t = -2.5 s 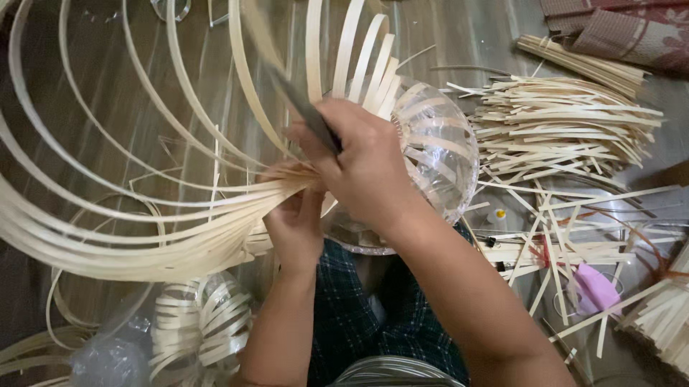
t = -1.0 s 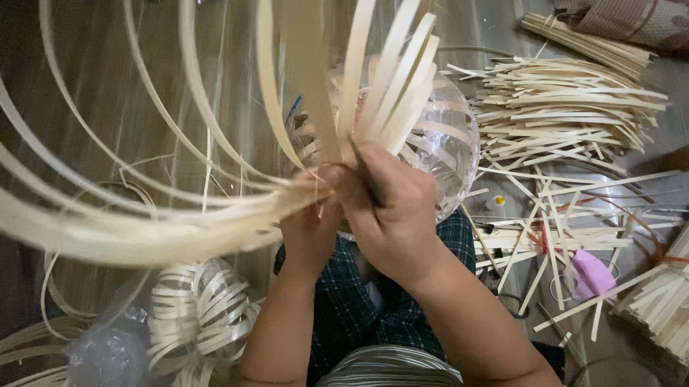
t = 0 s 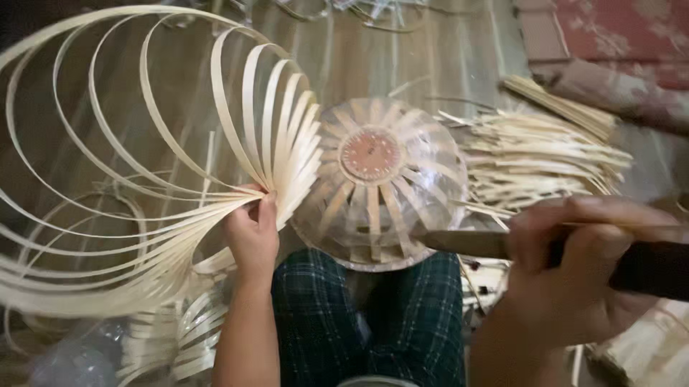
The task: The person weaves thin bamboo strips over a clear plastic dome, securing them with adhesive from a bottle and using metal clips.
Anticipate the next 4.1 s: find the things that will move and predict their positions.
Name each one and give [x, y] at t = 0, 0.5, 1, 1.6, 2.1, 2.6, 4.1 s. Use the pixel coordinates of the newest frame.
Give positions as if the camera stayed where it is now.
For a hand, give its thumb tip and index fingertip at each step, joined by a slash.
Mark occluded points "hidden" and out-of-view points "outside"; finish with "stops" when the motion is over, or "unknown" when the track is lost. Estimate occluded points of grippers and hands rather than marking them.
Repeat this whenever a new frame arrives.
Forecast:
woven bamboo spiral frame: [162, 161] [226, 183] [292, 188] [357, 193] [361, 167] [354, 160] [374, 166]
dark-handled knife: [560, 256] [483, 295] [470, 301] [465, 318] stops
long thin bamboo strip: hidden hidden hidden hidden hidden [524, 222] [527, 350]
left hand: [268, 196]/[262, 192] [205, 218]/[195, 206] unknown
right hand: [579, 219]/[568, 203] [512, 248]/[524, 239] [458, 310]/[475, 307] [535, 332]/[547, 332] [538, 364]/[544, 355] [543, 246]/[545, 237] outside

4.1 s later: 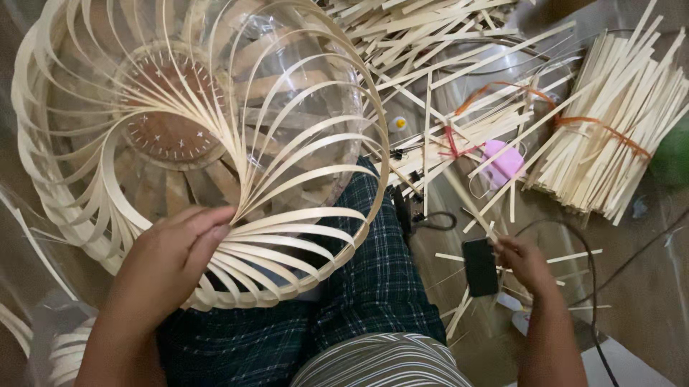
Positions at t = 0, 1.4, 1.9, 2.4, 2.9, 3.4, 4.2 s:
woven bamboo spiral frame: [202, 145] [189, 167] [188, 168] [198, 163] [197, 153] [200, 140] [194, 152]
glue bottle with yellow nozzle: [398, 126] [398, 126] hidden hidden hidden [410, 135] [329, 212]
long thin bamboo strip: [472, 207] [339, 192] [337, 187] [396, 144] [375, 31] [372, 14] [361, 41]
left hand: [224, 230]/[233, 211] [250, 237]/[251, 221] [261, 245]/[258, 226] [265, 231]/[258, 226] [271, 185]/[266, 178] [285, 181]/[279, 172] [288, 182]/[280, 175]
right hand: [497, 246]/[495, 240] [408, 167]/[388, 160] [391, 165]/[377, 163] [440, 158]/[445, 147] [395, 144]/[413, 124] [392, 133]/[404, 125] [322, 229]/[323, 196]

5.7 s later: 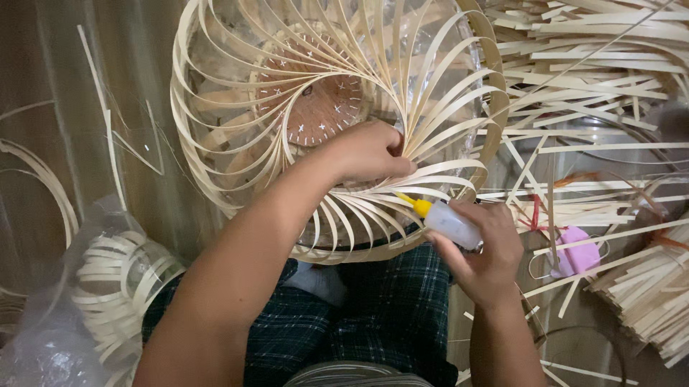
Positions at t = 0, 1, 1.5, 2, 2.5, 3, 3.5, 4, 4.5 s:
woven bamboo spiral frame: [338, 108] [341, 110] [340, 105] [341, 103] [336, 110] [321, 105] [322, 111] [339, 104] [341, 106]
glue bottle with yellow nozzle: [449, 224] [437, 227] [481, 222] [501, 179] stops
black binder clip: hidden hidden hidden hidden [473, 207] [448, 210] [363, 182] [356, 178] [358, 179]
long thin bamboo strip: [554, 81] [542, 87] [544, 77] [561, 128] [555, 100] [548, 69] [512, 85] [499, 97] [499, 99]
left hand: [410, 170]/[398, 164] [409, 172]/[393, 166] [411, 170]/[395, 166] [413, 175]/[393, 173] [408, 175]/[398, 166] [405, 163]/[397, 153] [409, 162]/[402, 151] [430, 159]/[427, 148] [442, 160]/[439, 148]
right hand: [430, 233]/[456, 205] [419, 231]/[446, 211] [461, 233]/[492, 206] [489, 181]/[508, 170] [471, 206]/[481, 208] [463, 224]/[461, 214] [389, 202]/[385, 202] [382, 184]/[384, 191] [380, 180]/[373, 184]

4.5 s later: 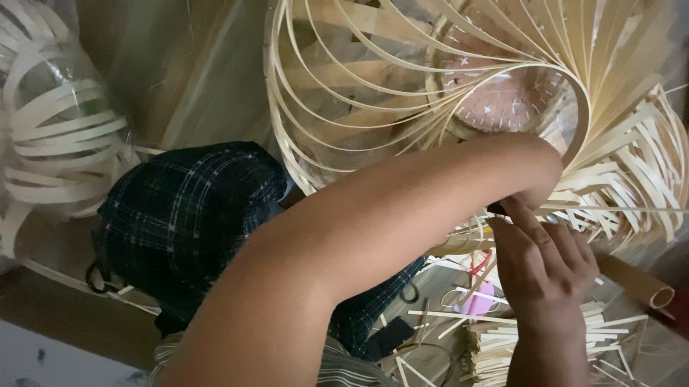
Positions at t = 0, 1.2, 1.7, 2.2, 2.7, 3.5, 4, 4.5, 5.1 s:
woven bamboo spiral frame: [458, 91] [540, 135] [550, 134] [549, 134] [550, 127] [552, 128] [558, 128] [552, 125] [540, 122]
black binder clip: [497, 207] [496, 221] [493, 223] [493, 213] [493, 203] [493, 202] [488, 197] [483, 195] [474, 198]
long thin bamboo strip: [619, 209] [615, 265] [570, 250] [580, 258] [534, 265] [559, 248] [568, 237] [558, 233] [565, 228]
left hand: [518, 216]/[516, 200] [545, 226]/[504, 215] [543, 228]/[502, 219] [528, 219]/[515, 197] [535, 170]/[526, 122] [491, 213]/[492, 194] [484, 214]/[488, 186] [473, 207]/[496, 173] [470, 215]/[483, 182]
right hand: [503, 217]/[504, 222] [593, 245]/[644, 236] [552, 246]/[570, 241] [621, 279]/[610, 285] [554, 279]/[560, 281] [574, 274]/[589, 266] [597, 256]/[607, 256] [587, 255]/[595, 246] [593, 248]/[602, 242]

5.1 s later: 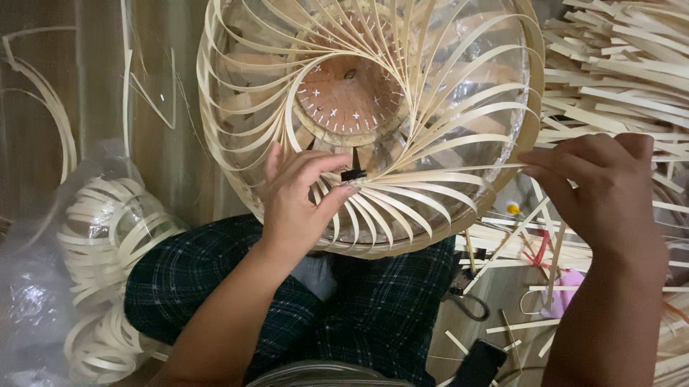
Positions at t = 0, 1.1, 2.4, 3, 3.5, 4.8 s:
woven bamboo spiral frame: [369, 97] [368, 97] [382, 103] stops
black binder clip: [353, 175] [356, 175] [365, 186] stops
long thin bamboo strip: [490, 167] [483, 169] [447, 173] [447, 171] [465, 163] [475, 168]
left hand: [355, 190]/[345, 160] [356, 192]/[348, 164] [366, 194]/[359, 184] [366, 197]/[365, 168] [352, 210]/[348, 162] [363, 215]/[357, 173]
right hand: [526, 172]/[531, 163] [521, 175]/[525, 166] [455, 172]/[466, 166] [455, 172]/[468, 164] [476, 163]/[490, 144] [484, 168]/[495, 167]

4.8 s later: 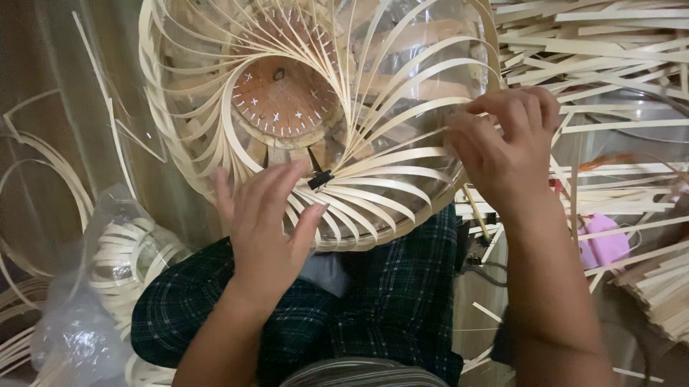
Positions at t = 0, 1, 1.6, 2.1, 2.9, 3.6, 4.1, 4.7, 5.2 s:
woven bamboo spiral frame: [320, 88] [326, 90] [334, 91] [339, 94] [335, 87] [308, 76] [309, 73] [311, 73] [296, 73]
black binder clip: [320, 180] [316, 187] [314, 189] [314, 191] [312, 125] [311, 55] [308, 44] [313, 40] [313, 26]
long thin bamboo strip: [436, 132] [429, 135] [434, 140] [459, 110] [478, 36] [504, 134] [497, 129] [462, 162] [418, 169]
left hand: [321, 208]/[298, 168] [318, 194]/[308, 180] [319, 200]/[310, 175] [292, 241]/[254, 212] [347, 252]/[348, 229] [298, 235]/[301, 216] [303, 236]/[304, 215] stops
right hand: [446, 129]/[455, 127] [443, 125]/[447, 125] [442, 139]/[453, 135] [470, 136]/[476, 108] [466, 153]/[470, 136] [522, 194]/[527, 180] [607, 298]/[630, 267] [503, 306]/[517, 290] [388, 314]/[366, 297]

